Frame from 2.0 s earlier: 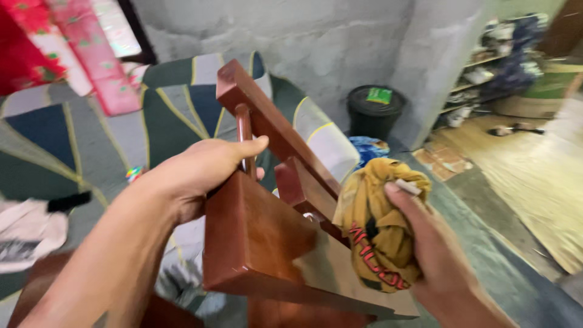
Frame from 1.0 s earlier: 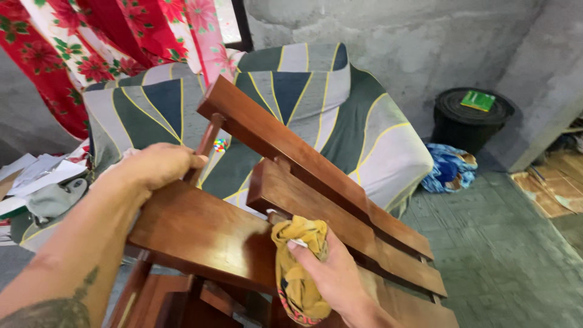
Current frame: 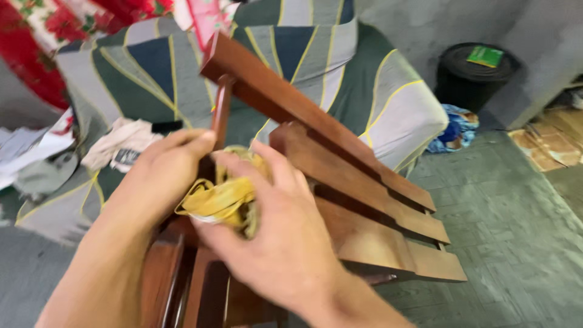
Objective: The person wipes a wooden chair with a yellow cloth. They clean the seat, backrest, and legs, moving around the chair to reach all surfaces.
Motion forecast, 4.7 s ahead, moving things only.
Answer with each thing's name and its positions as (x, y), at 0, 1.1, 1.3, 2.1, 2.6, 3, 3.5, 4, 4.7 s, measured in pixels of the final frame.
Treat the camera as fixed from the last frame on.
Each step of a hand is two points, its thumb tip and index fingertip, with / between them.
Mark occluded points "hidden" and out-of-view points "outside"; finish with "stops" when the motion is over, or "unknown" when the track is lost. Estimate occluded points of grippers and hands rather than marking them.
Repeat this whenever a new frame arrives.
yellow cloth: (224, 196) (361, 225) (317, 216) (327, 230) (361, 230) (245, 196) (304, 218) (381, 220) (284, 142)
wooden chair with slatted back: (305, 187) (301, 181) (294, 175) (293, 184) (295, 182) (310, 180) (291, 166) (296, 181) (290, 194)
left hand: (210, 138)/(220, 143) (194, 139)/(200, 139) (192, 133)/(201, 134) (190, 134)/(203, 136) (189, 130)/(197, 133) (204, 140)/(208, 131) (195, 132)/(205, 139) (194, 140)/(207, 134) (201, 136)/(213, 137)
right hand: (212, 223)/(228, 161) (349, 202)/(359, 201) (306, 197)/(318, 196) (324, 233)/(327, 198) (353, 215)/(370, 208) (234, 186)/(244, 154) (300, 224)/(303, 184) (376, 204)/(386, 205) (277, 140)/(283, 116)

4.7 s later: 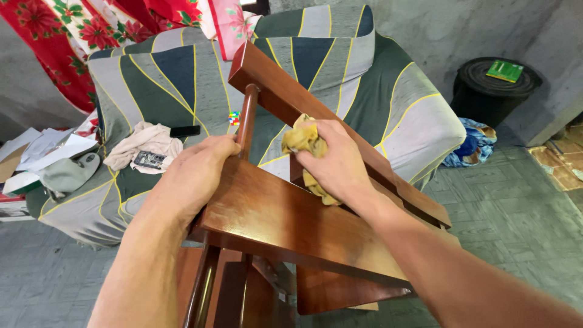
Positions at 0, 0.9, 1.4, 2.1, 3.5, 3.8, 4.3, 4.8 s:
yellow cloth: (308, 155) (326, 161) (288, 168) (330, 179) (354, 135) (394, 157) (363, 129) (364, 132)
wooden chair with slatted back: (314, 210) (311, 224) (290, 224) (309, 214) (340, 193) (352, 193) (356, 197) (361, 195)
left hand: (230, 147)/(239, 147) (227, 134)/(236, 142) (235, 142)/(248, 147) (285, 137)/(278, 153) (281, 146)/(274, 126) (289, 147)/(283, 124) (288, 148)/(279, 122) (292, 147)/(277, 122)
right hand: (301, 152)/(308, 128) (346, 133)/(331, 135) (280, 174)/(295, 138) (331, 169)/(327, 153) (361, 133)/(368, 119) (398, 153)/(407, 144) (370, 119)/(365, 100) (367, 128)/(364, 106)

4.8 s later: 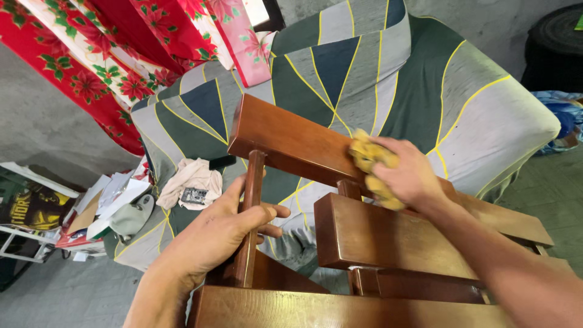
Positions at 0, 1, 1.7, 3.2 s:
yellow cloth: (375, 169) (366, 220) (377, 232) outside
wooden chair with slatted back: (360, 257) (350, 279) (352, 284) (380, 318)
left hand: (269, 208)/(264, 175) (269, 206)/(244, 151) (366, 255)/(353, 202) (369, 288)/(362, 242)
right hand: (377, 165)/(373, 139) (364, 246)/(361, 207) (382, 261)/(383, 232) outside/(454, 316)

